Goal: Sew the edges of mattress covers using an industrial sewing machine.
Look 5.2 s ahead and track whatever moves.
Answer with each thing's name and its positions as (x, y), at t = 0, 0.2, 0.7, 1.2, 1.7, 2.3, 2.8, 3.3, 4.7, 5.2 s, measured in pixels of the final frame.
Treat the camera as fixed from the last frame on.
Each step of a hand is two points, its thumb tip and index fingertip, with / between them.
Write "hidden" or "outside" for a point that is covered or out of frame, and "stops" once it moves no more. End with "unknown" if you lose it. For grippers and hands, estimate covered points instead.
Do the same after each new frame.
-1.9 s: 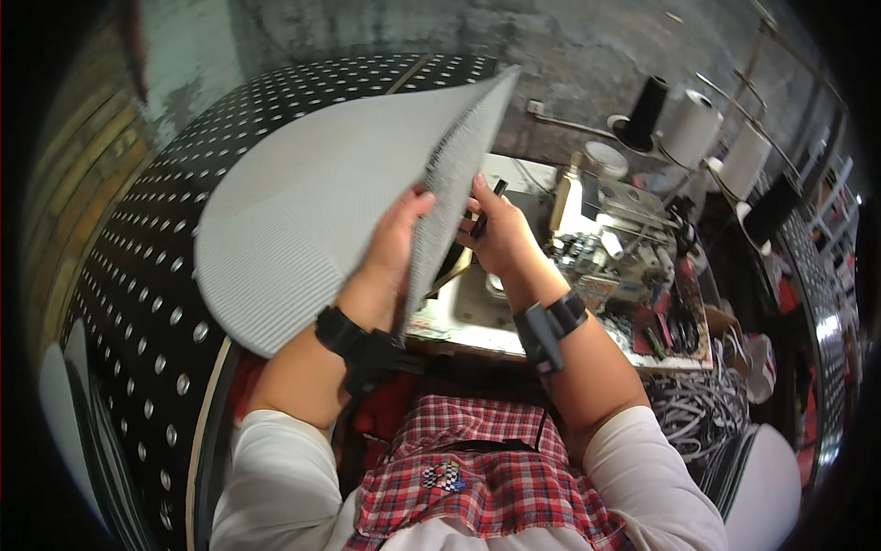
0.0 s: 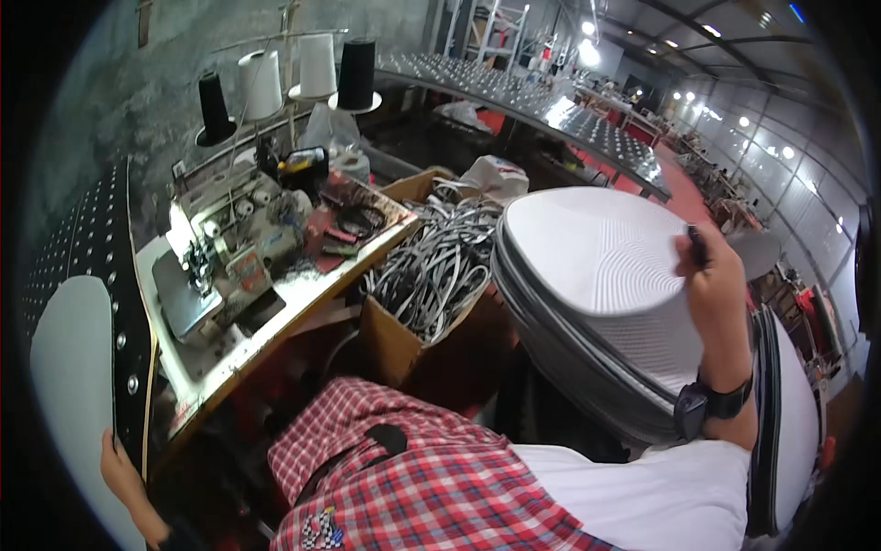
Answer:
round grey ribbed mat: (76, 393) (98, 413) (124, 466) (127, 437) (135, 412) (141, 415) (141, 414) (140, 407) (139, 411) (150, 423)
small dark lighter: (697, 248) (373, 284) (224, 393) (221, 353) (243, 334) (245, 332) (244, 329) (244, 332) (250, 346) (272, 310)
left hand: (115, 443)/(108, 431) (176, 519)/(165, 495) unknown
right hand: (677, 258)/(683, 261) (367, 302)/(381, 292) (213, 406)/(216, 410) (208, 365)/(213, 371) (228, 346)/(224, 357) (230, 343)/(231, 355) (229, 338)/(233, 347) (228, 346)/(236, 353) (236, 361)/(243, 367) (256, 316)/(257, 322)

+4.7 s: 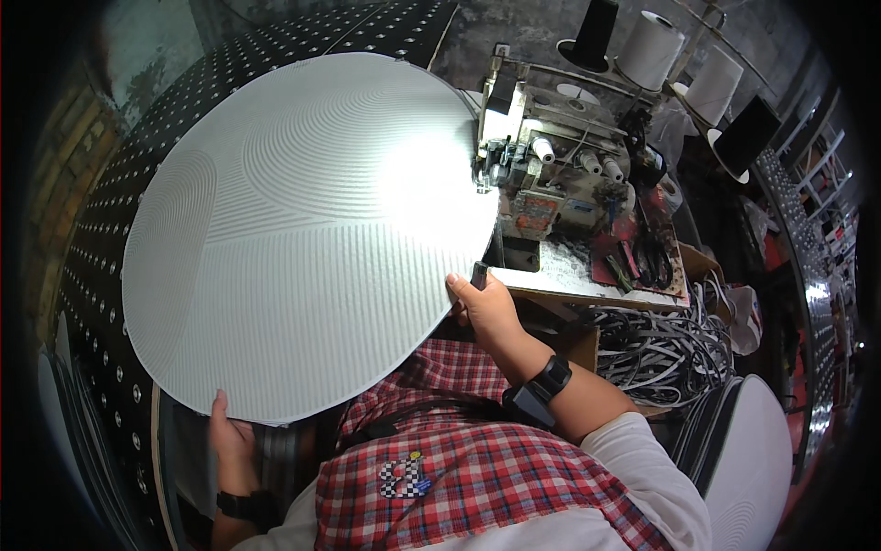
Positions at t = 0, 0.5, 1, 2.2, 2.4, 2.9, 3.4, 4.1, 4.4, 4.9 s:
small dark lighter: (479, 275) (526, 264) (505, 240) (508, 385) (504, 396) (531, 408) (530, 369) (506, 367) (495, 367) (474, 365)
grey fabric edge strip: hidden hidden (501, 221) (504, 345) (500, 351) (489, 383) (483, 364) (494, 239) (497, 283) (492, 318)
left hand: (217, 393)/(223, 377) (235, 399)/(240, 380) (255, 408)/(261, 386) (244, 402)/(251, 385) (244, 400)/(251, 381) (246, 398)/(252, 378) (237, 395)/(243, 375) (235, 394)/(238, 374) (244, 397)/(248, 374) (248, 396)/(257, 375)
right hand: (453, 275)/(452, 282) (508, 255)/(501, 257) (490, 239)/(494, 246) (498, 389)/(503, 395) (498, 403)/(508, 404) (524, 419)/(535, 424) (534, 378)/(532, 358) (476, 291)/(477, 286) (476, 330)/(476, 324) (468, 377)/(472, 359)

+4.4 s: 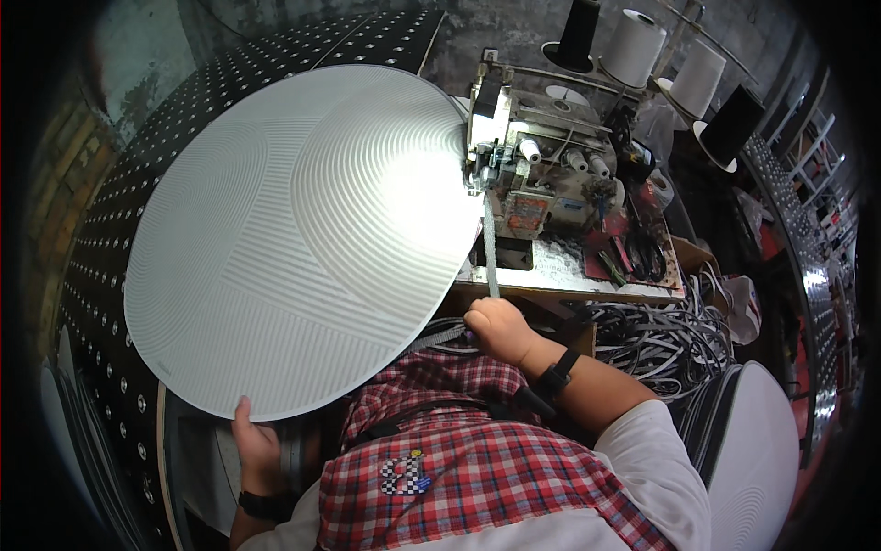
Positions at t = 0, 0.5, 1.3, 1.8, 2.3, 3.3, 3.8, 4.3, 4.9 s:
round grey ribbed mat: (303, 238) (306, 239) (307, 245) (308, 240) (307, 240) (307, 235) (305, 231) (306, 225) (311, 199)
small dark lighter: (494, 365) (473, 364) (479, 361) (472, 268) (477, 340) (446, 348) (441, 299) (464, 251) (454, 213)
grey fabric edge strip: (491, 282) (489, 318) (447, 361) (445, 322) (497, 292) (505, 315) (425, 354) (443, 339) (428, 306)
left hand: (248, 404)/(251, 381) (252, 403)/(260, 382) (268, 415)/(271, 392) (246, 403)/(254, 382) (252, 404)/(260, 383) (285, 383)/(285, 368) (357, 355)/(365, 348) (394, 311)/(403, 310) (383, 255)/(400, 249)
right hand: (474, 330)/(473, 324) (468, 376)/(471, 358) (478, 372)/(471, 352) (485, 296)/(482, 288) (484, 338)/(479, 331) (429, 368)/(426, 352) (413, 302)/(413, 301) (438, 251)/(439, 252) (430, 217)/(430, 219)

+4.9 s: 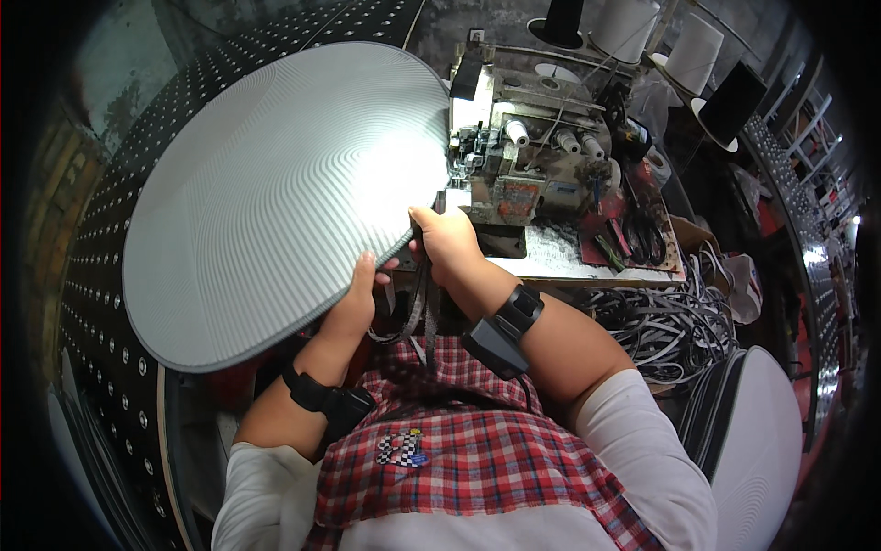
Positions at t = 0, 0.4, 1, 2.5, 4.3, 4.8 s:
round grey ribbed mat: (289, 200) (289, 170) (276, 154) (279, 165) (832, 393) (757, 446)
small dark lighter: (439, 204) (489, 230) hidden (414, 140) hidden hidden
grey fabric edge strip: (417, 303) (460, 295) hidden hidden hidden hidden
left hand: (367, 253)/(385, 246) (334, 224)/(348, 224) (395, 166)/(396, 152) (388, 134)/(396, 128) unknown
right hand: (414, 210)/(415, 212) (474, 247)/(489, 244) (726, 244)/(729, 246) (432, 118)/(409, 146) unknown

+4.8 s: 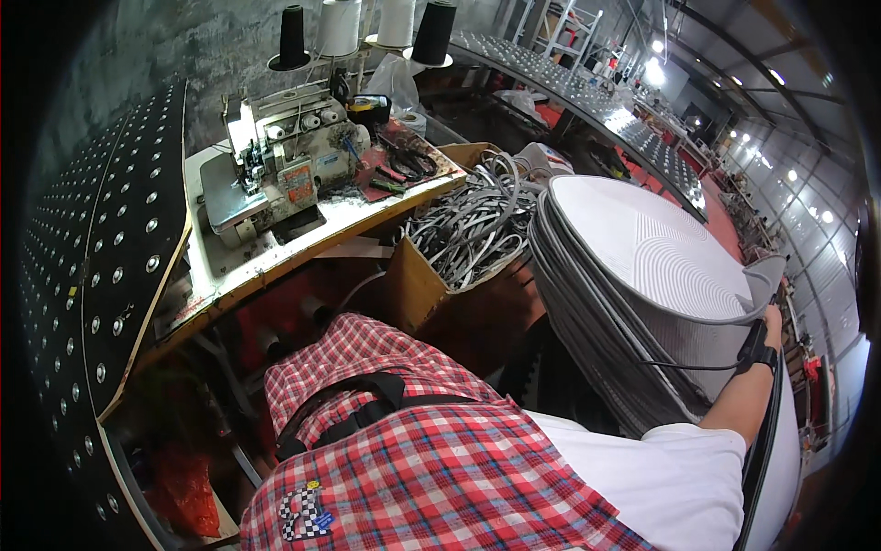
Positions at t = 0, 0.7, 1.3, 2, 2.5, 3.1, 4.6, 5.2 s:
round grey ribbed mat: (654, 255) (594, 197) stops
round grey ribbed mat: hidden hidden (126, 356) (146, 364) (155, 331) (155, 328) (151, 319) (162, 328)
small dark lighter: hidden (331, 152) (241, 237) (251, 258) (282, 237) (282, 231) (283, 259) (299, 227)
left hand: (195, 399)/(177, 371) (126, 451)/(120, 429) outside unknown
right hand: (759, 311)/(759, 317) (336, 175)/(332, 178) (222, 245)/(226, 250) (232, 269)/(225, 277) (267, 242)/(258, 250) (263, 241)/(264, 248) (268, 270)/(273, 280) (288, 228)/(291, 223)

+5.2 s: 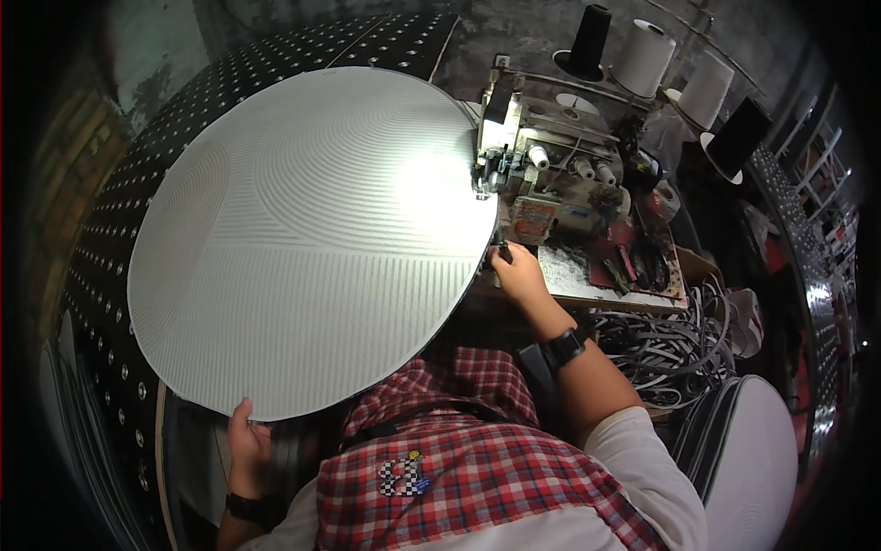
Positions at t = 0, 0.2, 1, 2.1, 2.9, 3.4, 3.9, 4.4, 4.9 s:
small dark lighter: (505, 253) (496, 242) (500, 357) (493, 394) (495, 388) (492, 327) (473, 311) (475, 358) (474, 375)
grey fabric edge strip: (497, 237) (492, 228) (497, 320) (457, 372) (460, 374) (465, 325) (497, 246) (510, 296) (537, 308)
left hand: (242, 401)/(250, 384) (215, 387)/(225, 372) (237, 396)/(243, 382) (248, 400)/(256, 385) (250, 395)/(255, 379) (248, 394)/(253, 377) (251, 399)/(254, 379) (256, 402)/(259, 382) (251, 396)/(262, 383)
right hand: (494, 248)/(500, 242) (481, 247)/(486, 249) (487, 358)/(490, 364) (484, 403)/(494, 399) (490, 400)/(494, 391) (506, 326)/(505, 320) (482, 302)/(482, 297) (481, 352)/(478, 347) (480, 374)/(476, 366)

